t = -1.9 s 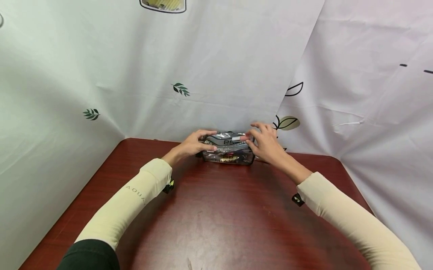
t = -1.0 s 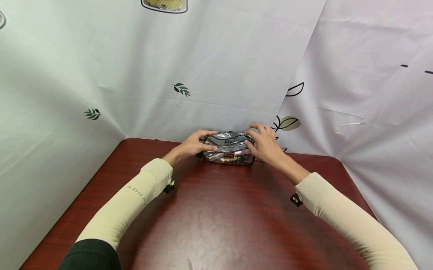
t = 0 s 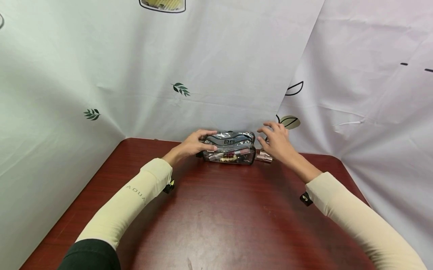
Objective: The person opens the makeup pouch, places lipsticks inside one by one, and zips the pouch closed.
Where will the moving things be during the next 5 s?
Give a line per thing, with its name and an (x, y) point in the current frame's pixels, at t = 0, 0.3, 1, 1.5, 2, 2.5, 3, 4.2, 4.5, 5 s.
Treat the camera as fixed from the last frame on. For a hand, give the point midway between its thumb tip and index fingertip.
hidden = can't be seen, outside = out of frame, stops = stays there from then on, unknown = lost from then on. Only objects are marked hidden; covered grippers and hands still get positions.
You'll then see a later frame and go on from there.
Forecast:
black lipstick tube: hidden hidden hidden (278, 151) (278, 152) (278, 152) (279, 151) (275, 141) (271, 138) (266, 134)
right hand: (256, 135) (263, 136) (273, 143) (280, 150) (281, 154) (282, 155) (284, 153) (279, 142) (276, 140) (272, 135)

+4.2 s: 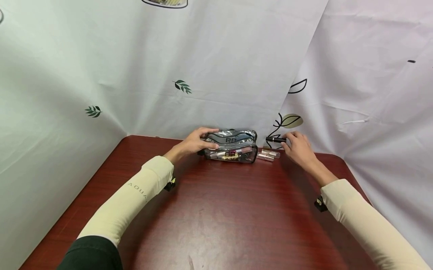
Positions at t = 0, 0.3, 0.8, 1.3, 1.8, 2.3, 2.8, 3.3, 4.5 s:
black lipstick tube: (277, 140) (273, 137) (268, 132) (255, 134) (248, 136) (246, 138) hidden hidden hidden
right hand: (281, 141) (278, 138) (274, 133) (260, 135) (253, 135) (251, 135) (254, 136) (263, 139) (275, 151)

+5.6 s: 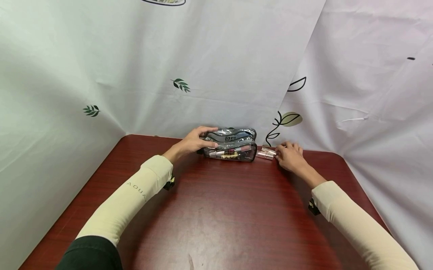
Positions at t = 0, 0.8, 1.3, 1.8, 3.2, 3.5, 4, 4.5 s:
pale pink and silver lipstick tube: (269, 151) (272, 147) (271, 142) (266, 138) (250, 133) (245, 135) (240, 135) (237, 137)
right hand: (275, 154) (279, 147) (278, 142) (274, 138) (256, 134) (251, 135) (246, 135) (241, 135)

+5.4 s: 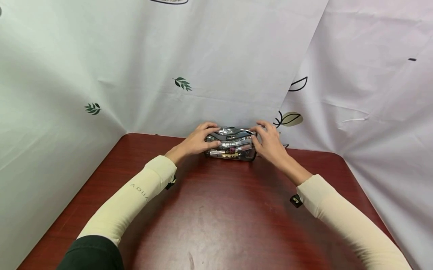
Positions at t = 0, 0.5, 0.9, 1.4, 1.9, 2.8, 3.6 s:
pink and gold lipstick tube: (264, 155) (264, 155) (264, 155) (265, 155) (266, 154) (270, 141) (261, 131)
right hand: (249, 134) (263, 138) (265, 147) (264, 153) (266, 155) (273, 142) (263, 133)

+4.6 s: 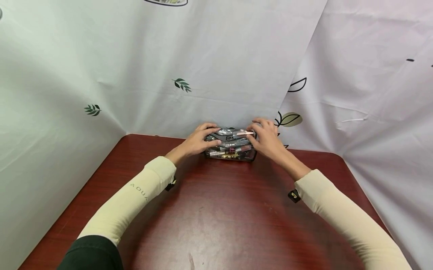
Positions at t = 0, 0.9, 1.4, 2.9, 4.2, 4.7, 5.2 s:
left hand: (217, 135) (217, 135) (217, 135) (242, 134) (242, 137) (242, 136) (225, 137)
right hand: (245, 134) (239, 134) (244, 133) (255, 149) (258, 140) (250, 135) (251, 134)

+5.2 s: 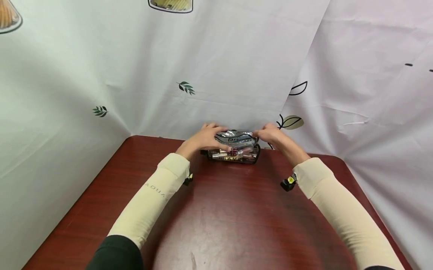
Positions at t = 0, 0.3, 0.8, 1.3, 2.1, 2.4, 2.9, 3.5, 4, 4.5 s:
left hand: (228, 138) (225, 139) (225, 140) (226, 140) (230, 141) (230, 141) (228, 140) (224, 136) (210, 134) (195, 139)
right hand: (253, 136) (253, 135) (241, 135) (235, 139) (241, 133) (241, 132) (238, 135) stops

